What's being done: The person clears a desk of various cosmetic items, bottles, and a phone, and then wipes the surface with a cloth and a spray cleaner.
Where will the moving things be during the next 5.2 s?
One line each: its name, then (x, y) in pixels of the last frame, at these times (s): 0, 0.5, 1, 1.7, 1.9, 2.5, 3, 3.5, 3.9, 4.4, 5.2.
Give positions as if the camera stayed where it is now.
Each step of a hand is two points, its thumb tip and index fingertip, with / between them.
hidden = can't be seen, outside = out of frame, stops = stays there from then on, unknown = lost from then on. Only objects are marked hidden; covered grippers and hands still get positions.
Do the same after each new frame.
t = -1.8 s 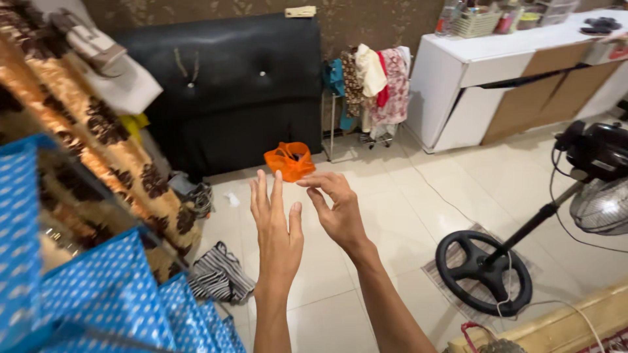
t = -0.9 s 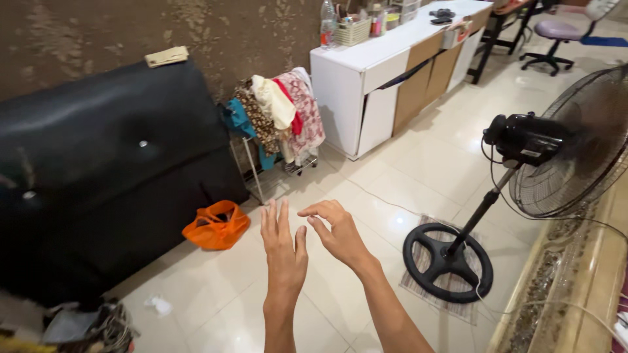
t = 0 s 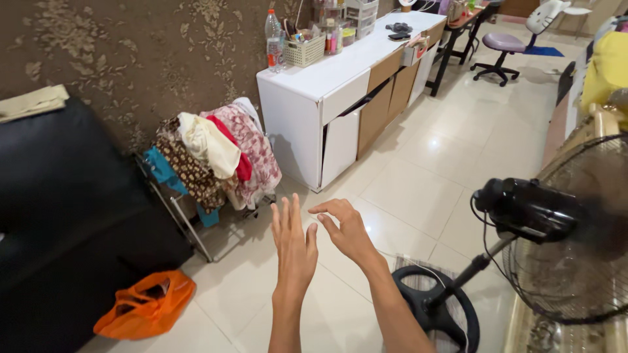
black smartphone: (398, 36) (398, 36) (398, 36) (398, 36) (398, 36) (398, 36) (398, 36) (398, 36) (398, 36) (398, 36) (395, 54)
smartphone in pale yellow case: hidden hidden hidden hidden hidden hidden (399, 41) (399, 41) (399, 41) (399, 41) (396, 60)
left hand: (313, 225)/(293, 195) (303, 168)/(294, 144) (330, 141)/(325, 120) (360, 118)/(357, 101) (362, 110)/(359, 93) (366, 87)/(365, 73) (385, 77)/(383, 64) (402, 69)/(399, 57) (401, 61)/(399, 50) (396, 56)/(395, 41) (395, 68)/(388, 52)
right hand: (321, 216)/(313, 211) (309, 161)/(304, 157) (334, 135)/(331, 131) (367, 114)/(364, 110) (368, 106)/(365, 102) (370, 83)/(367, 80) (388, 73)/(385, 69) (406, 65)/(402, 62) (405, 58)/(402, 54) (404, 46)/(402, 39) (401, 66)/(391, 49)

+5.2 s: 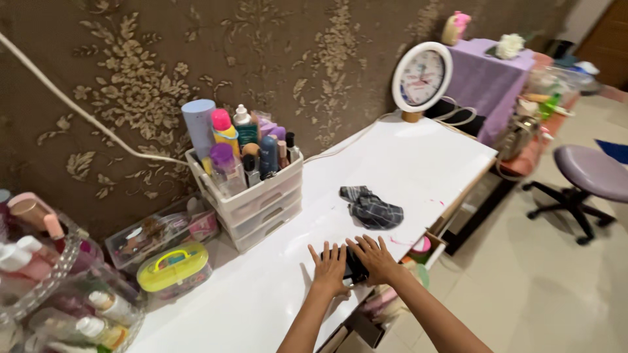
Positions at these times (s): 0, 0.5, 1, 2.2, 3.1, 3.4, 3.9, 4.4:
black smartphone: (351, 265) (347, 269) (312, 281) (157, 218) (160, 215) (159, 214) (162, 216) (147, 198)
smartphone in pale yellow case: (353, 279) hidden hidden hidden hidden hidden hidden (143, 219)
left hand: (348, 298)/(342, 244) (343, 296)/(330, 258) (309, 306)/(293, 270) (155, 242)/(137, 208) (151, 232)/(139, 198) (161, 229)/(153, 207) (155, 238)/(139, 201) (161, 226)/(117, 214)
right hand: (369, 286)/(349, 241) (365, 287)/(341, 250) (331, 293)/(303, 262) (180, 232)/(148, 199) (187, 229)/(163, 194) (193, 234)/(168, 204) (192, 230)/(176, 197) (174, 227)/(178, 186)

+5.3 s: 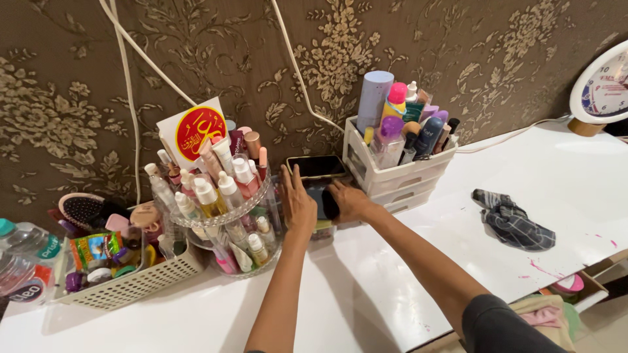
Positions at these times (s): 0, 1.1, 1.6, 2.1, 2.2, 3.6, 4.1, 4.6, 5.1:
black smartphone: (322, 202) (321, 211) (318, 232) stops
dark plaid cloth: (513, 223) (513, 223) (513, 223) (504, 225) (499, 227) outside (607, 210) (595, 217) (615, 210)
left hand: (303, 195)/(294, 164) (366, 215)/(365, 193) (460, 242)/(467, 219) (477, 271)/(478, 249) (476, 270)/(476, 249) (613, 202)/(613, 194) (579, 211)/(580, 201) (568, 211)/(568, 200) (557, 209)/(554, 199)
right hand: (335, 224)/(329, 188) (367, 214)/(368, 204) (485, 233)/(482, 225) (513, 243)/(515, 224) (516, 240)/(518, 225) outside outside (609, 203)/outside outside

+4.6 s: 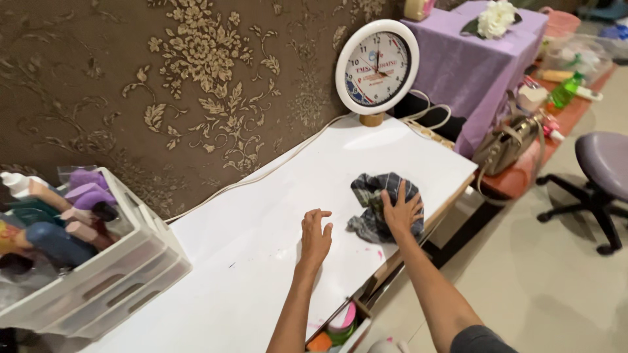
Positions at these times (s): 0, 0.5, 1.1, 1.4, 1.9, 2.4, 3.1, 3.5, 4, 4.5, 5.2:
dark plaid cloth: (384, 206) (402, 192) (287, 210) (231, 268) (235, 333) (367, 240) outside outside outside outside outside
left hand: (331, 227)/(329, 215) (324, 226)/(321, 216) (238, 313)/(229, 303) outside/(191, 352) outside/(190, 346) (243, 346)/(230, 340) outside outside outside outside outside
right hand: (382, 194)/(403, 181) (401, 177)/(417, 162) (275, 206)/(285, 184) (218, 264)/(217, 242) (239, 293)/(242, 282) (366, 226)/(368, 204) outside/(213, 331) outside outside outside outside

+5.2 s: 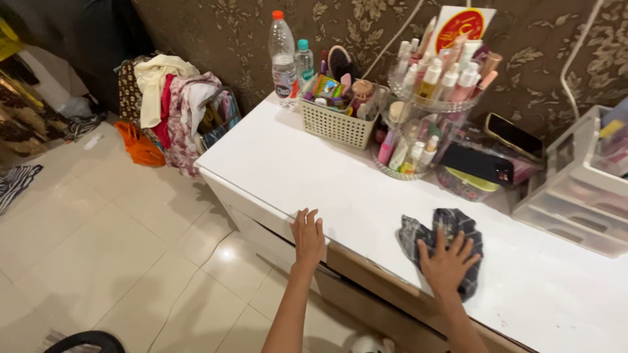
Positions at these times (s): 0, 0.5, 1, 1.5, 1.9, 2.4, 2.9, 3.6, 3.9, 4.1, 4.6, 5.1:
dark plaid cloth: (442, 247) (338, 190) (230, 180) (283, 119) (258, 129) (298, 97) (263, 128) (308, 170) (367, 198) (364, 189) (351, 167) (339, 156)
left hand: (319, 220)/(316, 212) (266, 200)/(264, 195) (211, 166)/(208, 163) (220, 132)/(220, 129) (230, 129)/(233, 128) (227, 129)/(231, 128) (225, 127)/(227, 125) (242, 126)/(246, 122) (272, 151)/(273, 146) (286, 145)/(286, 140) (317, 116)/(313, 114) (311, 113)/(313, 112)
right hand: (420, 242)/(440, 227) (325, 188)/(335, 175) (219, 183)/(216, 174) (283, 119)/(284, 109) (265, 129)/(260, 119) (288, 103)/(297, 88) (259, 136)/(261, 126) (314, 168)/(319, 162) (361, 196)/(377, 188) (354, 190)/(371, 179) (344, 166)/(359, 156) (331, 155)/(343, 146)

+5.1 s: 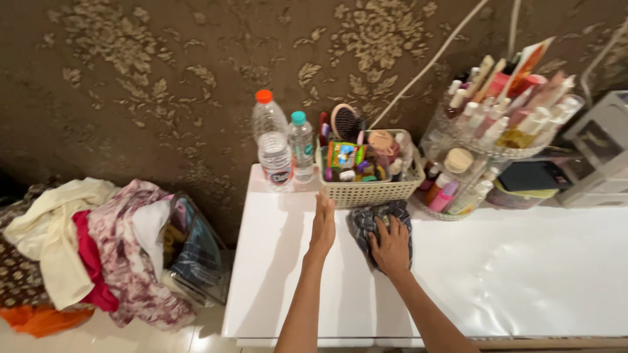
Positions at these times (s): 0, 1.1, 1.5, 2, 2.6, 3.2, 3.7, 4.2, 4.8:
dark plaid cloth: (380, 230) (291, 282) (388, 255) (278, 323) (389, 257) (532, 251) (599, 240) outside outside
left hand: (329, 200)/(318, 192) (251, 266)/(241, 250) (325, 273)/(310, 262) (305, 281)/(293, 269) (411, 269)/(400, 251) (563, 268)/(542, 246) outside/(609, 239) outside outside
right hand: (370, 234)/(377, 217) (306, 274)/(291, 263) (377, 270)/(383, 246) (299, 326)/(292, 306) (405, 286)/(402, 262) (550, 277)/(540, 256) (607, 270)/(611, 247) outside outside

